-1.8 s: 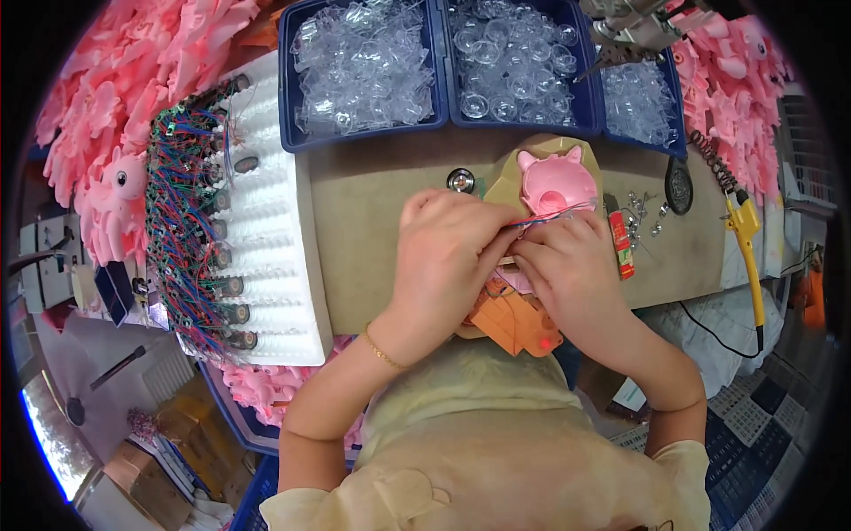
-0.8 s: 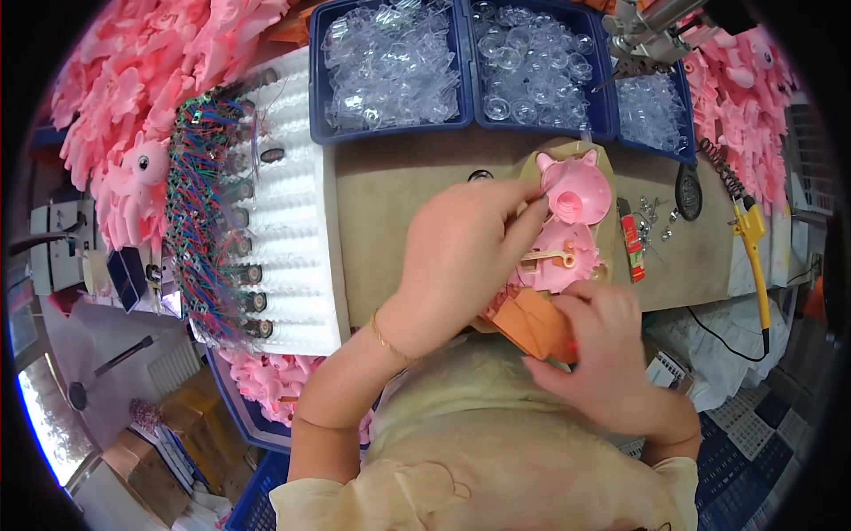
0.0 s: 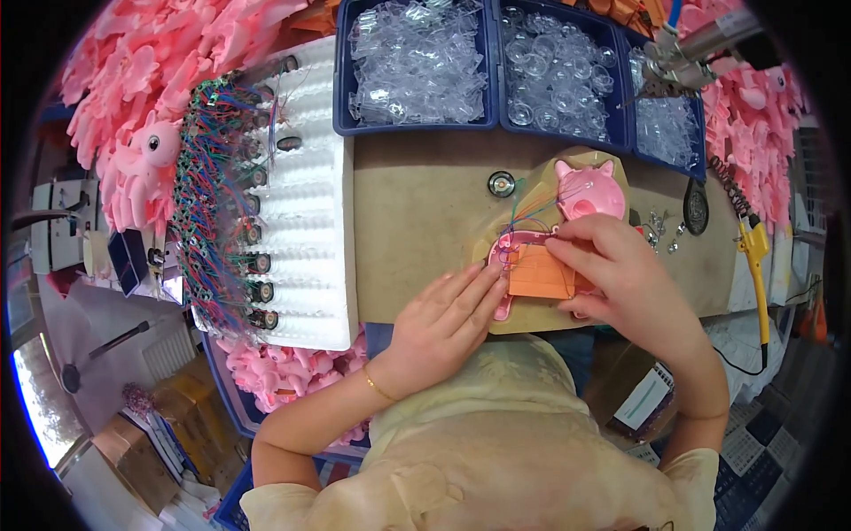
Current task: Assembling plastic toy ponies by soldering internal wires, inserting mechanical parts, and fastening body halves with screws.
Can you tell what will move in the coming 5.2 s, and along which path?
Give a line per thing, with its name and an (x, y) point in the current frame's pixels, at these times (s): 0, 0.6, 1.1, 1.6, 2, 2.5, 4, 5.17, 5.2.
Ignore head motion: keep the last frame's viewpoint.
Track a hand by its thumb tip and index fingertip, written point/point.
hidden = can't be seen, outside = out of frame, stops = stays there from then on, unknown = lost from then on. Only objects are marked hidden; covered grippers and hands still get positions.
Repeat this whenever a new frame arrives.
orange plastic gearbox: (545, 272) (570, 266) (569, 264) (562, 268) (568, 264) stops
small round speaker with coloured wires and circuit board: (501, 185) (501, 185) (501, 185) (501, 185) (504, 185) (507, 184) (588, 213) (578, 215) (577, 215)
left hand: (481, 315)/(502, 281) (538, 295)/(565, 254) (540, 283)/(565, 248) (520, 277)/(528, 248) (527, 242)/(517, 217) (538, 238)/(535, 227) (522, 290)/(543, 267) (504, 314)/(540, 286) (503, 314)/(541, 285)
right hand: (573, 306)/(557, 248) (583, 300)/(597, 253) (578, 287)/(594, 252) (580, 276)/(592, 271) (588, 207)/(587, 186) (593, 212)/(587, 195) (582, 226)/(580, 202) (584, 223)/(587, 207) (584, 224)/(588, 210)

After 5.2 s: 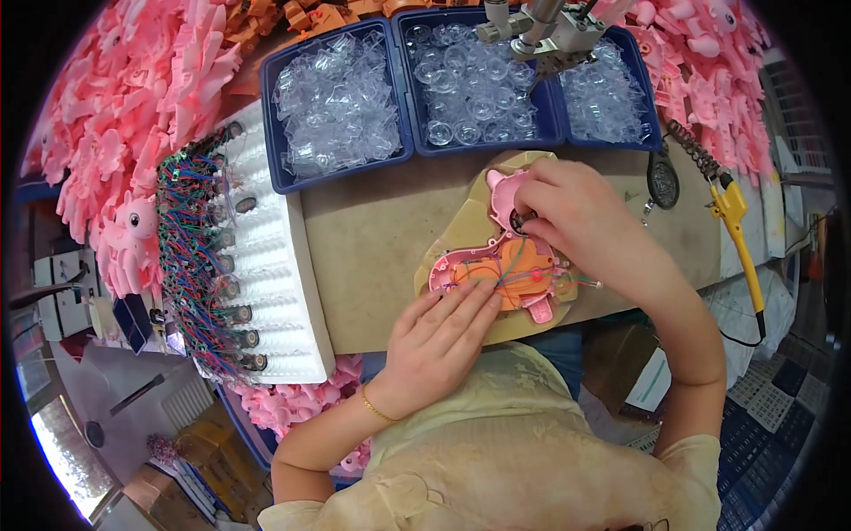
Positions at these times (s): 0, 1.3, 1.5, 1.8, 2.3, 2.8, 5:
left hand: (468, 329)/(496, 297) (515, 315)/(522, 302) (516, 316)/(522, 304) (506, 325)/(515, 302) (491, 319)/(511, 293) (491, 328)/(518, 303) (169, 65)/(158, 56)
right hand: (532, 227)/(533, 213) (553, 378)/(535, 366) (556, 385)/(533, 378) (573, 321)/(565, 302) (560, 322)/(569, 316) (563, 282)/(561, 263) (602, 293)/(605, 249)

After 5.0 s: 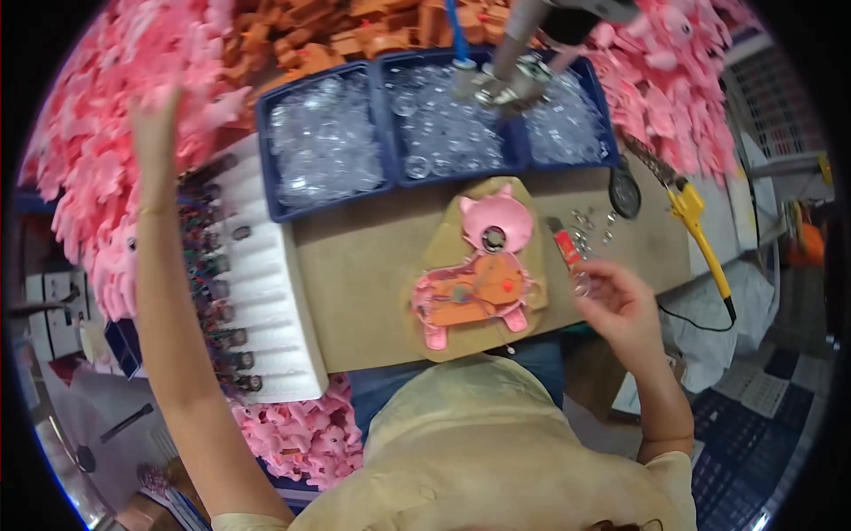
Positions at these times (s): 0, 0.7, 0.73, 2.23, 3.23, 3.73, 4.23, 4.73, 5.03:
pink pony body half with painted eye: hidden (440, 296) (457, 293) (467, 280) (461, 282) (461, 284) (464, 272) (524, 271) (515, 275)
left hand: (180, 89)/(169, 78) (380, 293)/(393, 228) (412, 283)/(418, 217) (468, 329)/(456, 304) (465, 332)/(451, 303) (466, 328)/(454, 303) (462, 323)/(456, 297) (471, 314)/(503, 254) (483, 307)/(505, 270)
right hand: (576, 303)/(577, 265) (547, 320)/(549, 257) (550, 318)/(540, 254) (492, 324)/(491, 312) (483, 322)/(485, 308) (484, 324)/(488, 312) (535, 398)/(540, 390) (675, 488)/(641, 495) (524, 303)/(493, 247)

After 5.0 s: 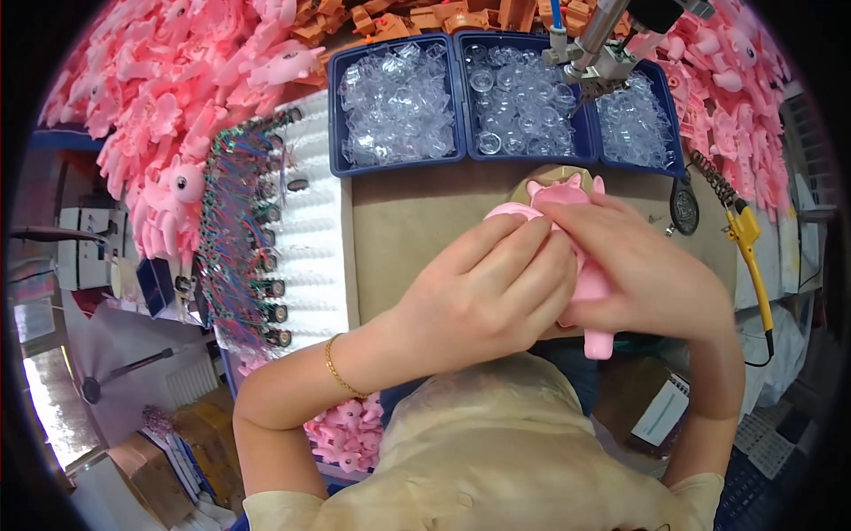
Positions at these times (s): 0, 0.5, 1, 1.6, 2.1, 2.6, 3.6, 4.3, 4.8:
pink pony body half with painted eye: (574, 259) (585, 262) (573, 256) (536, 270) (540, 265) (558, 245) (554, 252) stops
left hand: (535, 289)/(565, 252) (513, 316)/(531, 284) (520, 333)/(559, 299) (505, 362)/(534, 336) (470, 321)/(480, 291) (534, 315)/(551, 232) (542, 309)/(550, 252) (556, 312)/(574, 256) (568, 299)/(570, 252)
right hand: (579, 291)/(556, 225) (593, 309)/(554, 236) (583, 292)/(538, 234) (565, 315)/(520, 252) (573, 315)/(525, 246) (575, 306)/(563, 264) (562, 192)/(565, 187) (631, 168)/(625, 210) (754, 100)/(742, 99)

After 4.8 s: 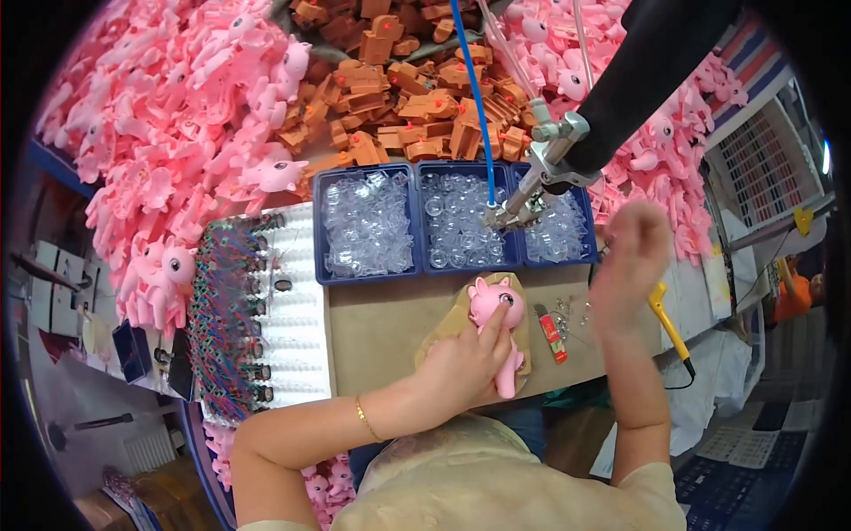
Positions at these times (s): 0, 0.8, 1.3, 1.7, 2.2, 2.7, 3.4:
black pneumatic screwdriver with blue hose: (632, 86) (656, 164) (647, 193) (711, 259) (675, 234) (684, 338) (712, 262)
left hand: (499, 370)/(497, 335) (510, 364)/(498, 315) (505, 361)/(500, 316) (485, 356)/(494, 310) (487, 351)/(492, 311) (476, 352)/(495, 307) (461, 295)/(468, 284)
right hand: (629, 201)/(620, 201) (626, 138)/(620, 85) (609, 169)/(612, 117) (755, 217)/(717, 219) (650, 224)/(645, 174) (759, 350)/(699, 325) (776, 227)/(746, 213)

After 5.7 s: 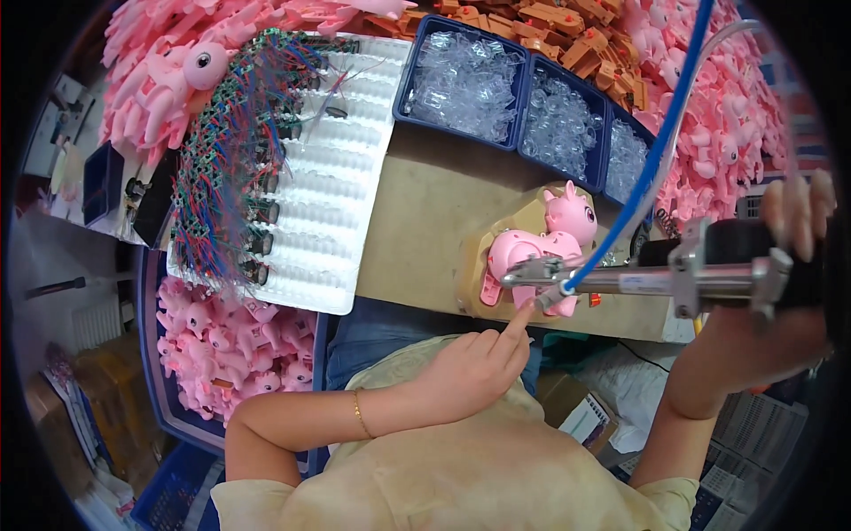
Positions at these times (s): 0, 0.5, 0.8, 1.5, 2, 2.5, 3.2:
black pneumatic screwdriver with blue hose: (745, 265) (720, 245) (745, 145) hidden hidden hidden hidden
small clear plastic insert: hidden hidden (494, 274) (560, 295) (595, 307) (595, 311) hidden
left hand: (495, 363)/(512, 334) (494, 361)/(505, 338) (513, 287)/(520, 276) (486, 296)/(486, 290) (600, 296)/(595, 302) (586, 327)/(595, 287) (510, 297)/(524, 229)

